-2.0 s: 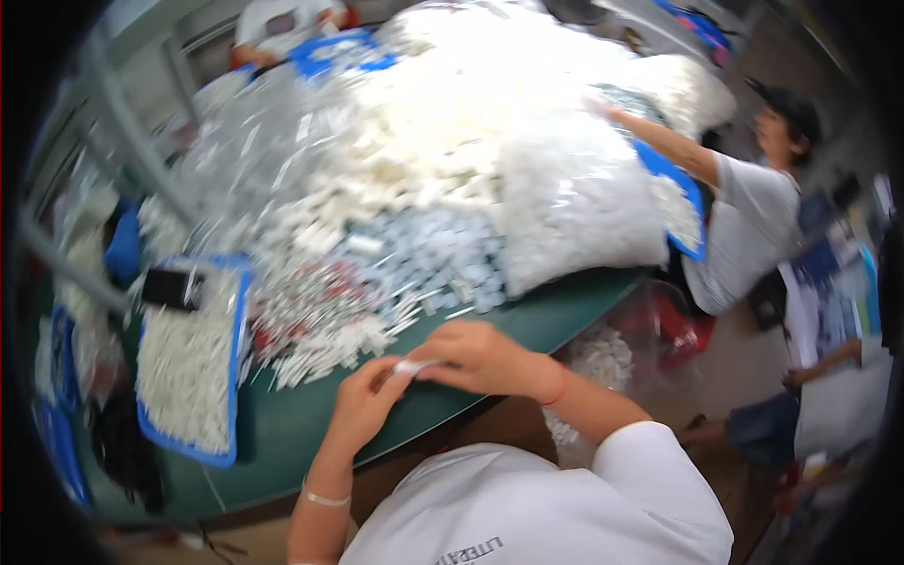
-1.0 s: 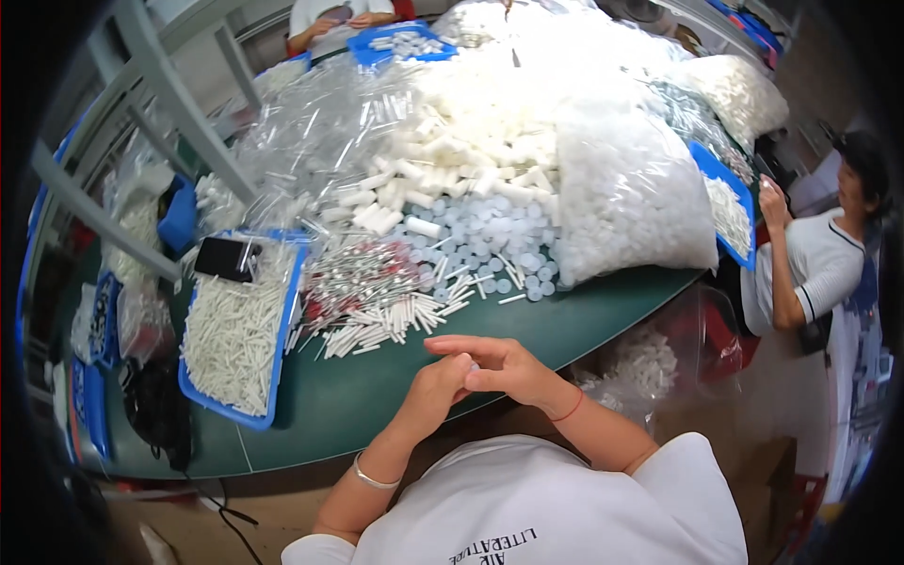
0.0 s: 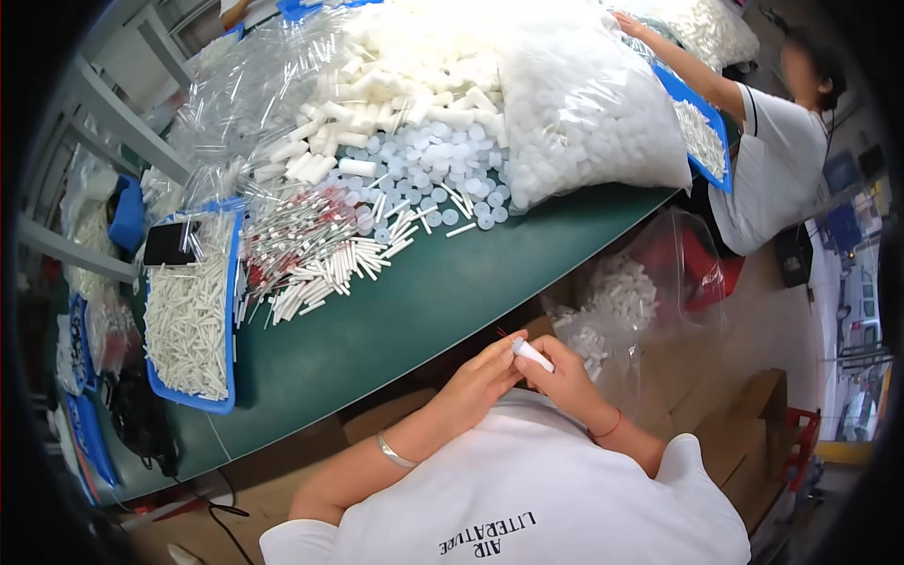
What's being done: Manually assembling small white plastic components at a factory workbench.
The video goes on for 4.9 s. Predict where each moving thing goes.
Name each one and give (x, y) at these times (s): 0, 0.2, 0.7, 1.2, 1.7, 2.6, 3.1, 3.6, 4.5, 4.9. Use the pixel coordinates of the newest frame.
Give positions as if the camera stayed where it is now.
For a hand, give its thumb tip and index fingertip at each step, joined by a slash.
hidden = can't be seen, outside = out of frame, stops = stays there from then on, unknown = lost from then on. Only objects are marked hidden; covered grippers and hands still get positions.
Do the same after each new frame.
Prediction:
white cylinder assembly with translucent cap: (534, 355) (518, 344) (512, 340) (509, 335) (520, 331) (535, 359) hidden hidden hidden hidden
thin clear tube with white core: hidden hidden hidden hidden hidden hidden hidden hidden (279, 200) (333, 230)
left hand: (500, 342)/(528, 338) (498, 342)/(520, 333) (490, 335)/(515, 330) (486, 334)/(510, 329) (504, 319)/(520, 346) (523, 346)/(534, 359) (367, 278)/(359, 265) (376, 274)/(379, 263) (354, 255)/(352, 248) (332, 247)/(332, 240)
right hand: (516, 363)/(516, 355) (507, 351)/(514, 345) (502, 344)/(511, 331) (498, 337)/(500, 335) (526, 312)/(512, 340) (537, 377)/(538, 330) (596, 374)/(601, 364) (484, 277)/(483, 272) (289, 208)/(293, 203) (341, 231)/(337, 222)

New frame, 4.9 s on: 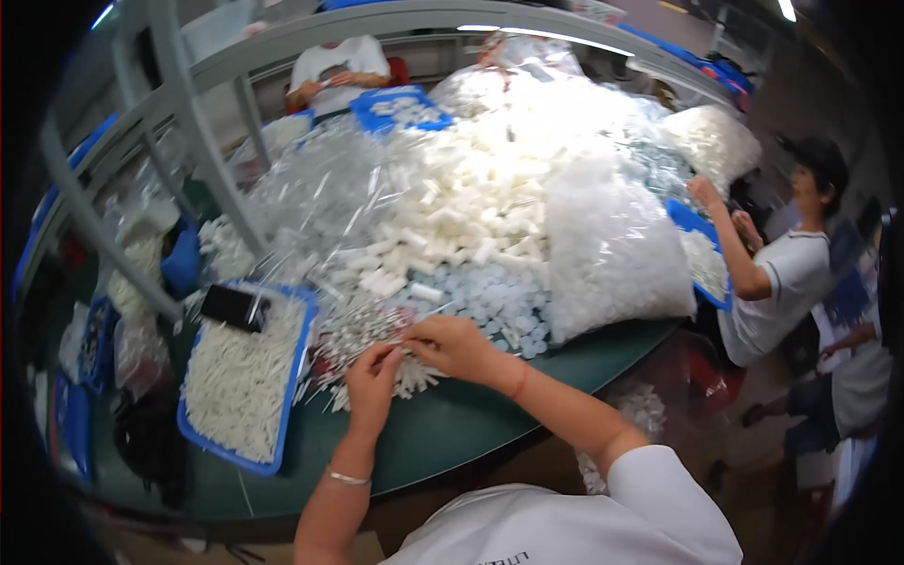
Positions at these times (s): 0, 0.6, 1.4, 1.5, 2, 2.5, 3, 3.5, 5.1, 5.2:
thin clear tube with white core: (400, 340) (410, 346) (428, 352) (428, 353) (437, 353) (454, 379) (510, 349) (518, 333) (496, 350) (496, 345)
translucent round cap: hidden hidden hidden hidden hidden hidden hidden (472, 338) (473, 358) (473, 354)
left hand: (394, 355)/(394, 348) (404, 354)/(403, 345) (416, 364)/(414, 358) (417, 364)/(414, 358) (429, 369)/(425, 362) (455, 391)/(452, 384) (483, 325)/(478, 313) (483, 347)/(473, 330) (470, 365)/(471, 349) (470, 362)/(469, 346)
right hand: (409, 344)/(407, 335) (424, 350)/(420, 342) (440, 353)/(437, 350) (441, 354)/(437, 351) (452, 360)/(432, 343) (471, 388)/(451, 366) (512, 356)/(512, 349) (509, 338)/(509, 330) (486, 359)/(482, 352) (485, 354)/(480, 348)

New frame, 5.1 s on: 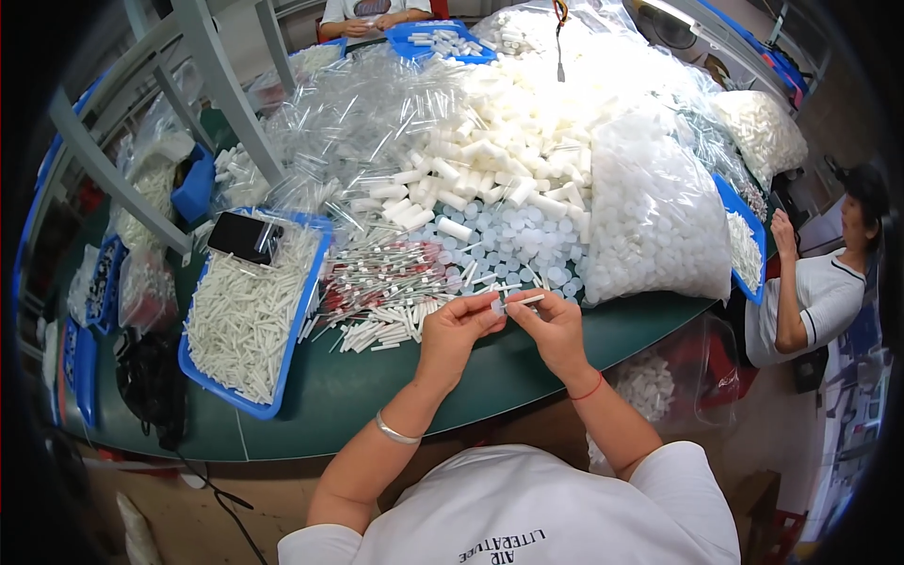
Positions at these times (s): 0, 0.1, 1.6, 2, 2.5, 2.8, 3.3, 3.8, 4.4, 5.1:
translucent round cap: (497, 305) (498, 301) hidden hidden hidden (460, 262) (473, 248) (483, 298) (494, 364) (544, 399)
white plastic cylinder: hidden hidden (491, 310) (465, 325) (475, 299) (484, 268) (487, 255) (483, 323) (493, 368) (550, 409)
left hand: (494, 313)/(496, 295) (494, 309)/(495, 291) (498, 319)/(497, 295) (461, 324)/(469, 313) (461, 286)/(454, 262) (433, 202)/(430, 193) (453, 281)/(460, 254) (475, 334)/(471, 318) (488, 352)/(509, 362) (526, 388)/(560, 393)
right hand: (512, 309)/(509, 300) (512, 303)/(507, 295) (511, 306)/(513, 291) (493, 319)/(486, 309) (477, 311)/(466, 289) (487, 277)/(489, 263) (502, 270)/(497, 250) (503, 334)/(494, 311) (494, 376)/(483, 343) (557, 415)/(561, 387)

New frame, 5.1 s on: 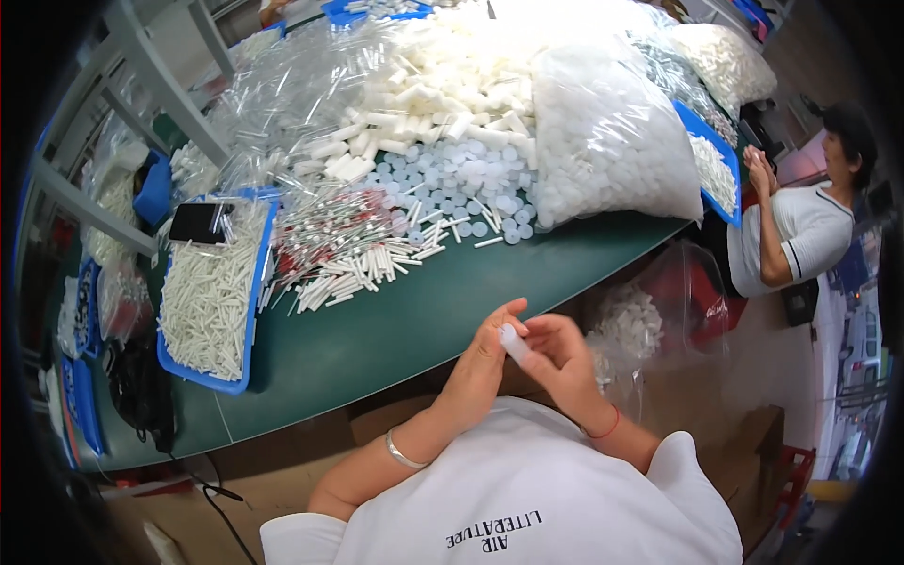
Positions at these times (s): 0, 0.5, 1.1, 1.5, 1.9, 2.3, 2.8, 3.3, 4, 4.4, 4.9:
translucent round cap: (507, 333) (514, 336) (515, 335) (511, 334) (510, 335) (524, 340) (521, 330) (519, 342) hidden hidden hidden
left hand: (482, 322)/(524, 326) (507, 343)/(530, 334) (504, 338)/(529, 333) (504, 341)/(525, 332) (505, 340)/(526, 331) (505, 350)/(527, 348) (507, 338)/(526, 344) (517, 346)/(530, 347) (548, 371)/(548, 349) (417, 276)/(421, 257) (437, 268)/(436, 260)
right hand: (525, 350)/(526, 320) (517, 355)/(517, 353) (511, 349)/(516, 354) (510, 351)/(519, 350) (508, 350)/(518, 347) (522, 349)/(511, 358) (528, 338)/(511, 361) (544, 371)/(548, 340) (592, 387)/(604, 364) (548, 282)/(544, 269) (330, 195)/(330, 194)

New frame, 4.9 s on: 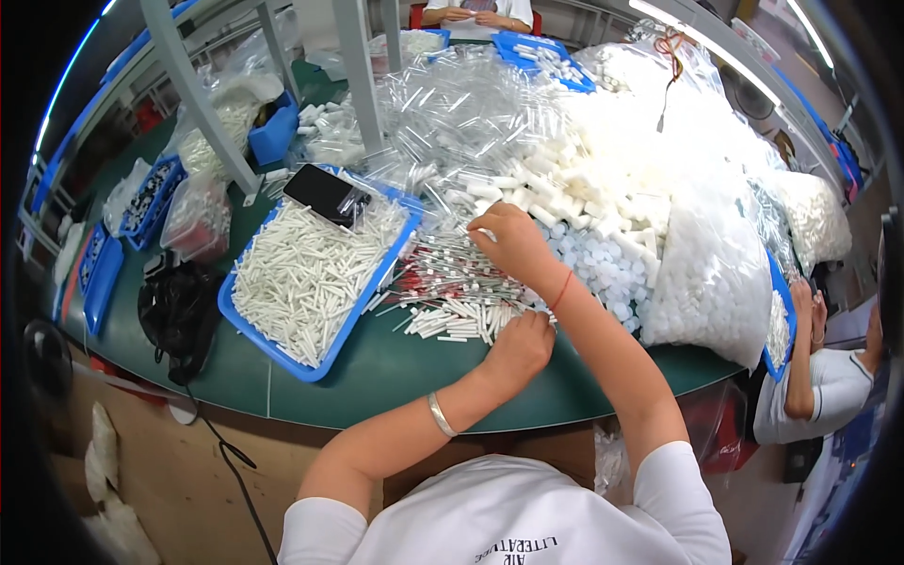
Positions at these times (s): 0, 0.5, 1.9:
thin clear tube: (484, 233) (526, 237) (570, 314)
left hand: (542, 341)/(544, 334) (550, 340)/(564, 322) (542, 321)/(541, 315)
right hand: (476, 235)/(475, 234) (517, 236)/(517, 231) (580, 322)/(575, 314)

